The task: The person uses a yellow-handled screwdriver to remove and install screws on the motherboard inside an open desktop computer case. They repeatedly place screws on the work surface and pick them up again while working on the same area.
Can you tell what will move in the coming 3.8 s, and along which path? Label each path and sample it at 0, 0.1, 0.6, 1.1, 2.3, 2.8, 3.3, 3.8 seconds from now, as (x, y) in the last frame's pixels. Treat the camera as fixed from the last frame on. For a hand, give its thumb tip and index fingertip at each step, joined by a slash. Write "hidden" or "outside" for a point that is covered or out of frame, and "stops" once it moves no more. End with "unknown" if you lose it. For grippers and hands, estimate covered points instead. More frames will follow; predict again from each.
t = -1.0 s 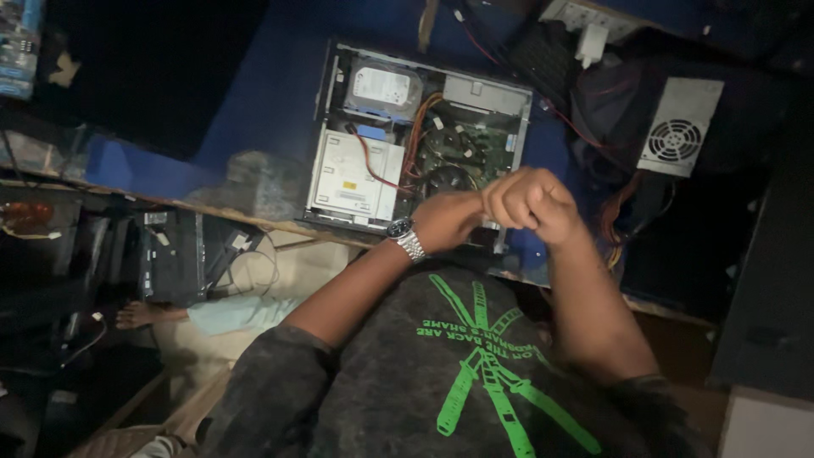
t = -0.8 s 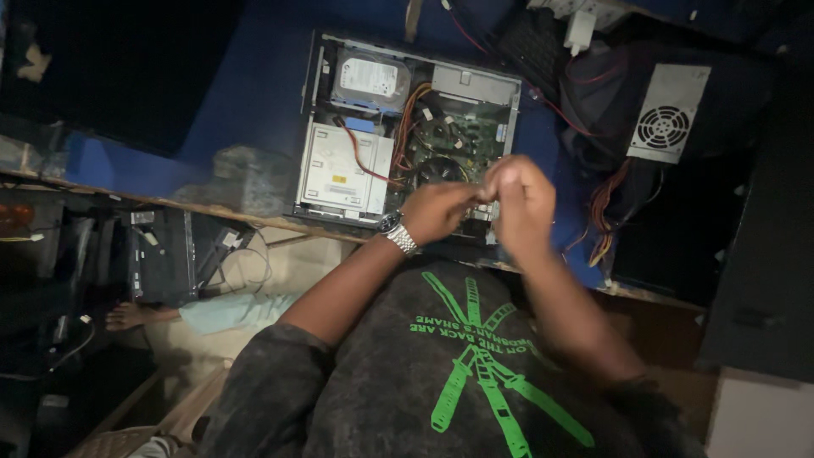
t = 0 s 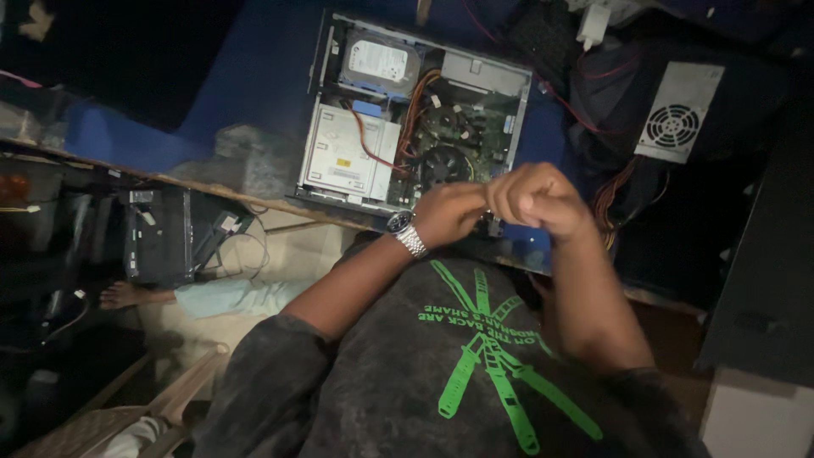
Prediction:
yellow-handled screwdriver: hidden hidden hidden (530, 182) hidden (514, 185) (486, 190) (494, 186)
left hand: (483, 211)/(491, 203) (483, 201)/(493, 193) (487, 207)/(508, 196) (512, 204)/(517, 180) (489, 199)/(488, 193) (493, 196)/(505, 176) (476, 196)/(485, 191) (468, 193)/(484, 188)
right hand: (524, 204)/(540, 224) (529, 171)/(520, 211) (541, 217)/(560, 230) (596, 153)/(558, 179) (542, 161)/(525, 186) (556, 143)/(530, 180) (500, 174)/(515, 199) (503, 165)/(498, 183)

